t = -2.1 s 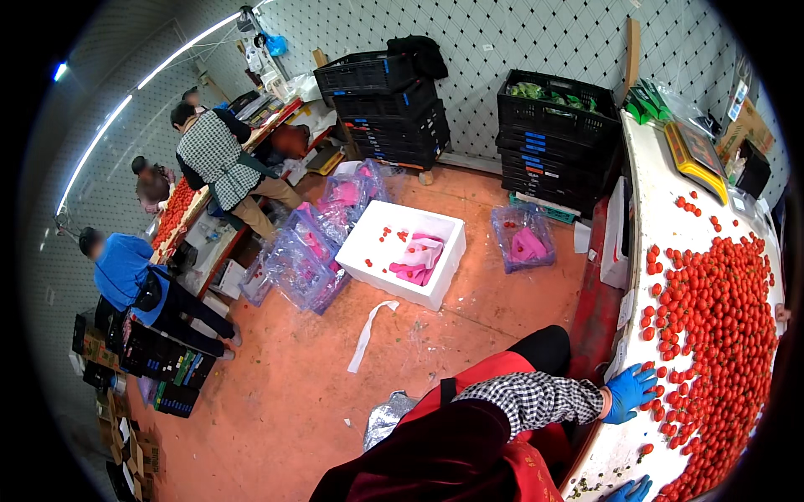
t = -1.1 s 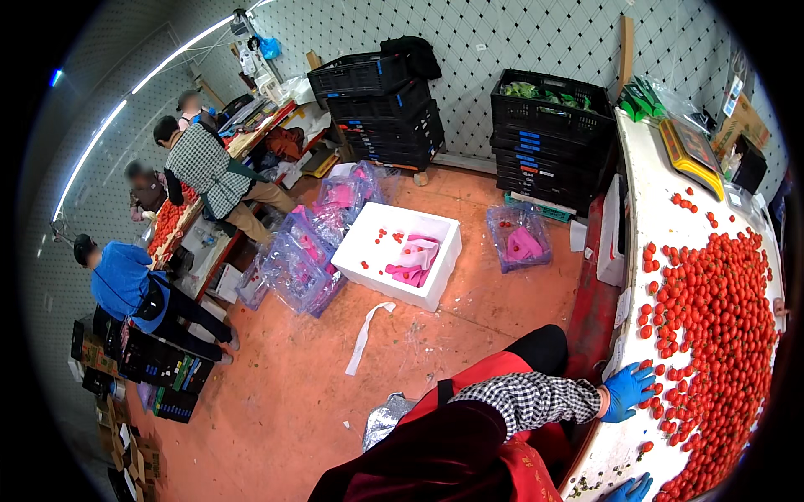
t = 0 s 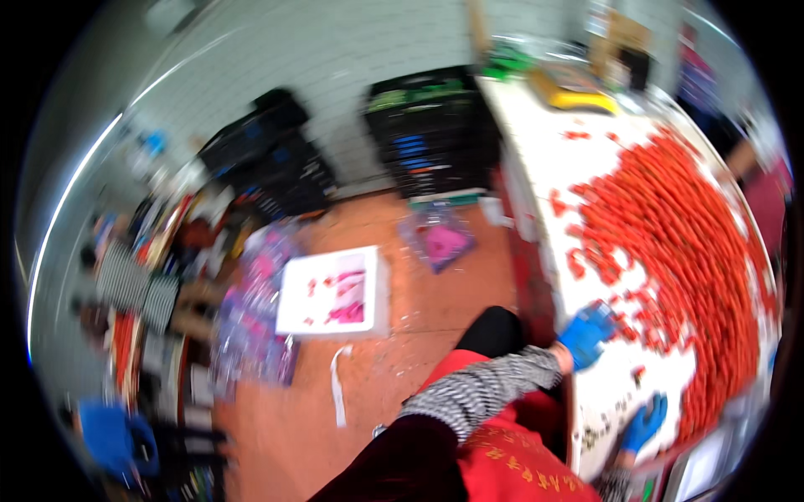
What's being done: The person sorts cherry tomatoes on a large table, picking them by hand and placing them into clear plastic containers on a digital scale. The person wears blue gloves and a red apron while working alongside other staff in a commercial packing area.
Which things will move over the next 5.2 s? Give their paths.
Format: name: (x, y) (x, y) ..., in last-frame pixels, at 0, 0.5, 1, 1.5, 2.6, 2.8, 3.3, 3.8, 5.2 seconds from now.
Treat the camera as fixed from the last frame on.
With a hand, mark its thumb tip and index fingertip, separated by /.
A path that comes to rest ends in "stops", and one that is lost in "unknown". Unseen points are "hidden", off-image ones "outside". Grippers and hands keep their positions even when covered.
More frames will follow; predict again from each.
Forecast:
left hand: (602, 351)/(615, 328) (597, 354)/(615, 316) (635, 335)/(648, 305) (633, 324)/(644, 303) (632, 323)/(642, 303) (633, 323)/(643, 304) (634, 325)/(643, 305) (628, 372)/(646, 369) (641, 356)/(654, 339)
right hand: (645, 408)/(657, 396) (634, 405)/(651, 394) (623, 415)/(642, 404) (607, 426)/(627, 413) unknown

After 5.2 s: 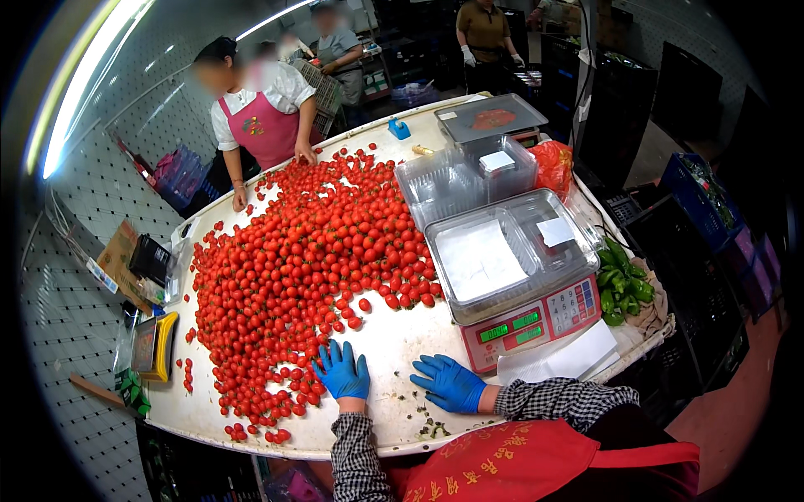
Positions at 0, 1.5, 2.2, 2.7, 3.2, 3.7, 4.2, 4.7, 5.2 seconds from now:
left hand: (362, 359)/(346, 346) (359, 358)/(345, 346) (355, 398)/(336, 381) (335, 403)/(305, 397) (339, 403)/(307, 393) (338, 402)/(308, 393) (340, 402)/(310, 393) (342, 414)/(310, 406) (300, 396)/(290, 390)
right hand: (427, 396)/(415, 376) (522, 301)/(507, 295) (417, 352)/(386, 333) (319, 371)/(289, 361) (308, 336)/(288, 325) (320, 307)/(306, 297) (335, 320)/(321, 306) (353, 416)/(324, 403) (361, 383)/(335, 356)

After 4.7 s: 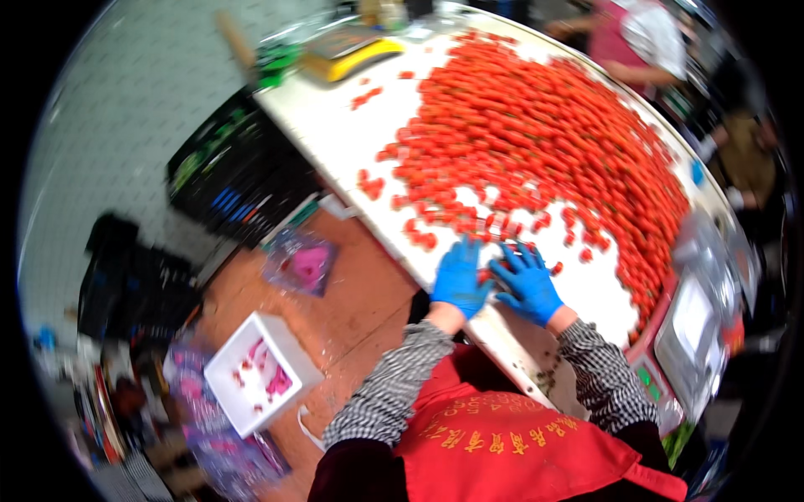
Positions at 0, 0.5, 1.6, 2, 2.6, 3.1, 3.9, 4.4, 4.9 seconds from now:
handful of cherry tomatoes: hidden hidden (531, 240) (547, 247) (588, 268) (631, 269) (711, 316) (687, 331) (687, 331)
left hand: (489, 283)/(475, 246) (480, 230)/(474, 214) (506, 215)/(531, 204) (519, 221)/(538, 209) (599, 257)/(603, 238) (588, 254)/(593, 234) (524, 252)/(527, 234) (465, 271)/(460, 239) (497, 301)/(499, 250)
right hand: (499, 296)/(496, 261) (535, 283)/(549, 244) (559, 249)/(553, 231) (592, 254)/(581, 234) (611, 262)/(593, 241) (660, 272)/(647, 245) (727, 311)/(720, 298) (728, 327)/(724, 309) (534, 345)/(550, 298)

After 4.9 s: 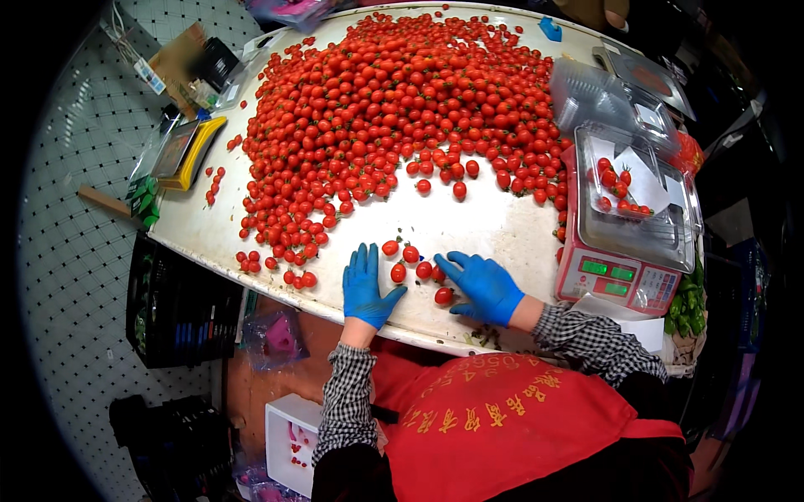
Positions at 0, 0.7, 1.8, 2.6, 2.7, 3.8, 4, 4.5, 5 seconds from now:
handful of cherry tomatoes: (417, 267) (414, 230) (472, 220) (617, 167) (617, 167) hidden hidden hidden hidden
left hand: (402, 288)/(372, 245) (384, 224)/(393, 207) (405, 234)/(421, 200) (411, 233)/(425, 221) (412, 233)/(424, 222) (614, 193)/(624, 175) (623, 186)/(618, 181) (617, 180)/(619, 177) (614, 179)/(615, 177)
right hand: (456, 307)/(440, 258) (416, 256)/(411, 211) (500, 200)/(470, 189) (660, 156)/(650, 139) (660, 156)/(650, 140) (645, 167)/(637, 159) (640, 198)/(640, 196) (629, 207)/(627, 196) (634, 204)/(634, 199)

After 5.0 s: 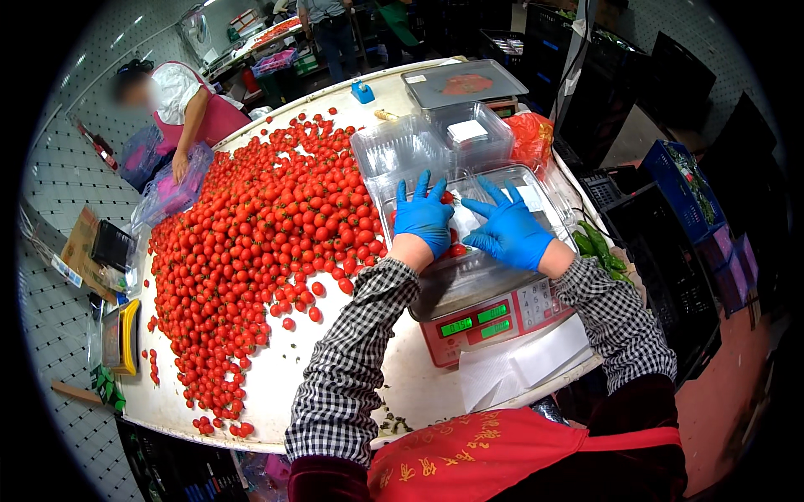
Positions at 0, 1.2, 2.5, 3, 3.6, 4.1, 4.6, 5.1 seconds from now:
left hand: (445, 225)/(448, 220) (460, 215)/(457, 207) (305, 352)/(285, 326) (267, 359)/(245, 351) (269, 347)/(269, 329) (267, 355)/(270, 333) (260, 359)/(264, 333) (267, 360)/(262, 332)
right hand: (463, 247)/(471, 233) (459, 264)/(463, 248) (303, 338)/(282, 313) (317, 313)/(309, 287) (304, 317)/(299, 306) (289, 321)/(279, 313) (290, 325)/(283, 316) (310, 318)/(293, 321)

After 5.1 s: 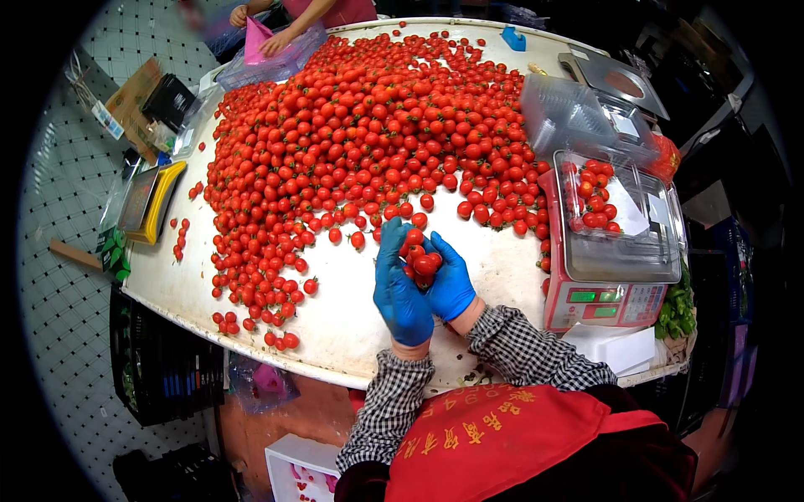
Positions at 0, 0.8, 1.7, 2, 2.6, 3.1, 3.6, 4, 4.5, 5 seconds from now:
handful of cherry tomatoes: (420, 257) (609, 180) (599, 199) (599, 199) hidden hidden hidden hidden hidden hidden
left hand: (396, 268)/(395, 231) (361, 279)/(371, 251) (396, 276)/(393, 261) (402, 280)/(395, 262) (421, 316)/(400, 302) (435, 323)/(416, 306) (442, 341)/(425, 327) (444, 354)/(429, 343) (461, 392)/(446, 380) outside
right hand: (434, 234)/(408, 230) (639, 168)/(618, 151) (462, 231)/(477, 194) (432, 246)/(433, 211) (439, 241)/(432, 215) outside (377, 415)/(369, 400) (399, 340)/(393, 322) (411, 302)/(407, 282) (428, 274)/(426, 253)

